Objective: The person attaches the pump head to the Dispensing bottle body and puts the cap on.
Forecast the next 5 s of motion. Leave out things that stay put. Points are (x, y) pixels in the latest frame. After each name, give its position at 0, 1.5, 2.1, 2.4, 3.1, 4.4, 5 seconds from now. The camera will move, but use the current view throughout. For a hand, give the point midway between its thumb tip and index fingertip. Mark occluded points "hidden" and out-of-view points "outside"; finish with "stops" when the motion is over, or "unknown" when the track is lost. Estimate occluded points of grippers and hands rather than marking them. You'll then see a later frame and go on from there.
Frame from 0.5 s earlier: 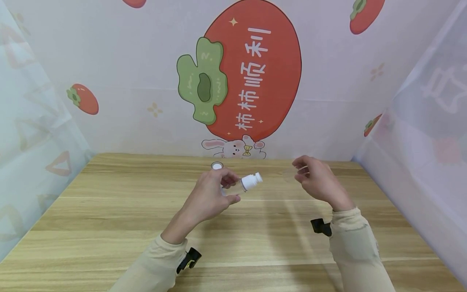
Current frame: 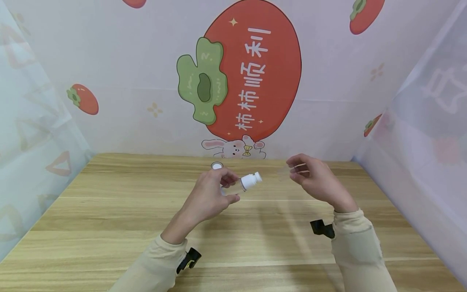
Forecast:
transparent plastic cap: (290, 172) (276, 169) (273, 170) (268, 172) (262, 175) (255, 177) (253, 178)
right hand: (287, 171) (277, 168) (272, 169) (269, 170) (262, 174) (254, 178) (253, 178)

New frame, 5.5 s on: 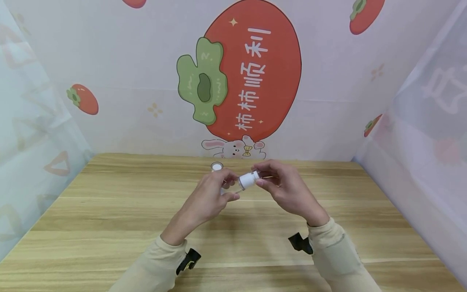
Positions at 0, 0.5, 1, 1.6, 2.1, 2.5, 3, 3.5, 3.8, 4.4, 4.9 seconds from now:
clear bottle with white pump head: (239, 184) (238, 183) (237, 184) (237, 183) (233, 183) (225, 176) (213, 167) (201, 165) (199, 167) (194, 177) (193, 180)
transparent plastic cap: (251, 178) (250, 179) (249, 180) (249, 179) (244, 176) (236, 167) (219, 155) (205, 153) (202, 155) (195, 165) (193, 169)
left hand: (236, 190) (236, 190) (236, 191) (236, 191) (231, 189) (224, 181) (211, 169) (200, 165) (197, 167) (192, 176) (191, 179)
right hand: (251, 177) (251, 176) (249, 177) (249, 176) (249, 173) (251, 172) (249, 173) (248, 175) (247, 176) (246, 187) (245, 191)

